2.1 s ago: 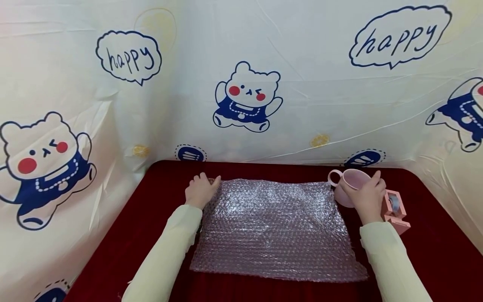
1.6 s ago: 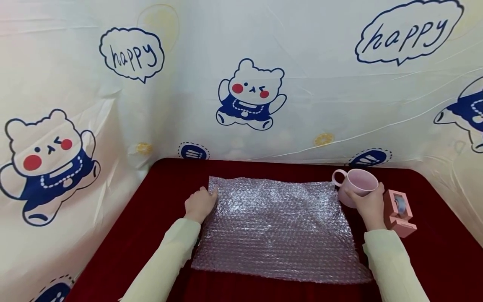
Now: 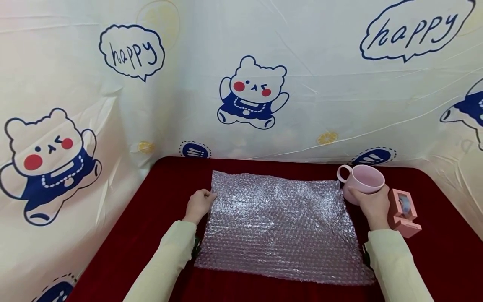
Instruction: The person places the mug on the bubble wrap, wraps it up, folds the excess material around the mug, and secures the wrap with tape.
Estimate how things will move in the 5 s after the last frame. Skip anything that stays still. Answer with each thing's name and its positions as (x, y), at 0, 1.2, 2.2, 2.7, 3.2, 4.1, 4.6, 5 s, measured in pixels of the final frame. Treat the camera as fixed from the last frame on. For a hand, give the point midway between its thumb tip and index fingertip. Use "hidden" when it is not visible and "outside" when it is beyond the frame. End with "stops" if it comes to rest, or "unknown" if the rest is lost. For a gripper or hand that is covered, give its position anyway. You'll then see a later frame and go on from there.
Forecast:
pale pink mug: (364, 182) (318, 198) (284, 234) (284, 238) stops
bubble wrap sheet: (277, 225) (276, 222) (278, 207) stops
right hand: (361, 186) (314, 194) (276, 227) (275, 232) (275, 233) (272, 233) (275, 234) (279, 233)

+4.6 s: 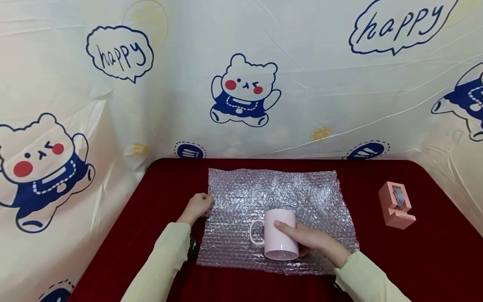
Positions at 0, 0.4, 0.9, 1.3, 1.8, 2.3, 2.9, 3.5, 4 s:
left hand: (205, 200) (206, 203) (207, 204) (208, 203) (208, 202) (207, 211) (209, 205) (218, 195) (224, 191)
right hand: (272, 231) (276, 230) (301, 220) (340, 220) (342, 231) (342, 232) (340, 219) (330, 209) (325, 207)

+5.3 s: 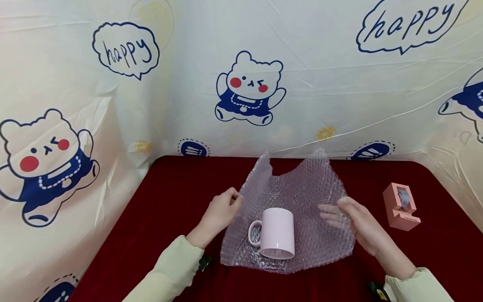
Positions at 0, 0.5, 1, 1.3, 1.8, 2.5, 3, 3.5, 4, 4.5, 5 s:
bubble wrap sheet: (289, 206) (291, 207) (290, 206) (288, 206) (288, 206) (286, 208) (281, 212) (277, 214) stops
left hand: (236, 201) (243, 197) (256, 197) (262, 200) (269, 208) (270, 216) (272, 214) (274, 215) (273, 215) (268, 211) (257, 207)
right hand: (329, 205) (322, 206) (313, 204) (310, 204) (308, 205) (305, 202) (297, 204) (290, 204) (278, 203) (273, 208) (274, 210)

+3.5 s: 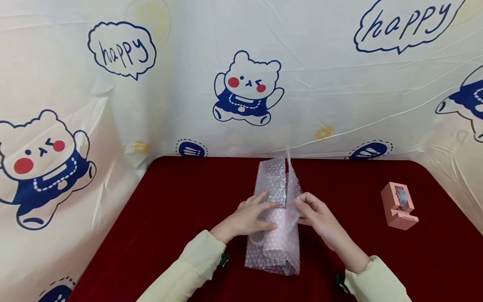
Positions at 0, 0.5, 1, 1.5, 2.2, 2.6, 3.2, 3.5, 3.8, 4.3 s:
left hand: (272, 216) (272, 215) (266, 212) (255, 207) (254, 212) (250, 210) (251, 210) (251, 207) (255, 203) (257, 210)
right hand: (288, 204) (276, 203) (272, 208) (273, 211) (275, 217) (275, 213) (274, 214) (275, 215) (276, 215) (282, 210)

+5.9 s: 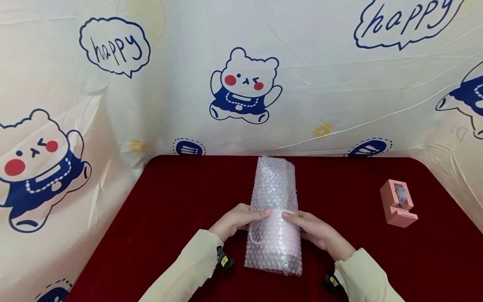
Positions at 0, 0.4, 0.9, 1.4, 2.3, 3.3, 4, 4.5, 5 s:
pale pink mug: (281, 233) (282, 234) (286, 229) (285, 219) (286, 215) (283, 216) stops
bubble wrap sheet: (275, 215) (275, 215) (280, 206) (285, 189) (286, 191) (281, 194) (284, 193) (282, 196) (282, 198)
left hand: (261, 217) (261, 215) (265, 204) (268, 195) (269, 196) (266, 200) (263, 201) stops
right hand: (276, 214) (278, 217) (281, 211) (287, 198) (289, 199) (285, 202) (286, 192) (285, 192) (284, 195)

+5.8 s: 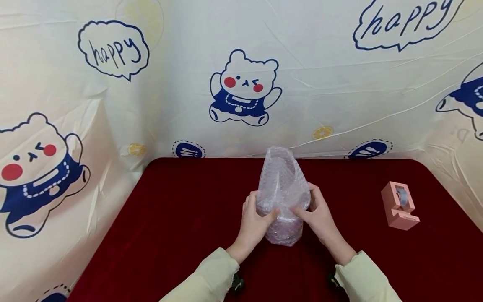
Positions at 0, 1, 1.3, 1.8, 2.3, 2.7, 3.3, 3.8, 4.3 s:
bubble wrap sheet: (283, 200) (284, 208) (284, 208) (283, 209) (284, 209) (283, 213) stops
right hand: (288, 196) (286, 202) (288, 199) (289, 196) (286, 201) (284, 205) (288, 211) (288, 208) (300, 185)

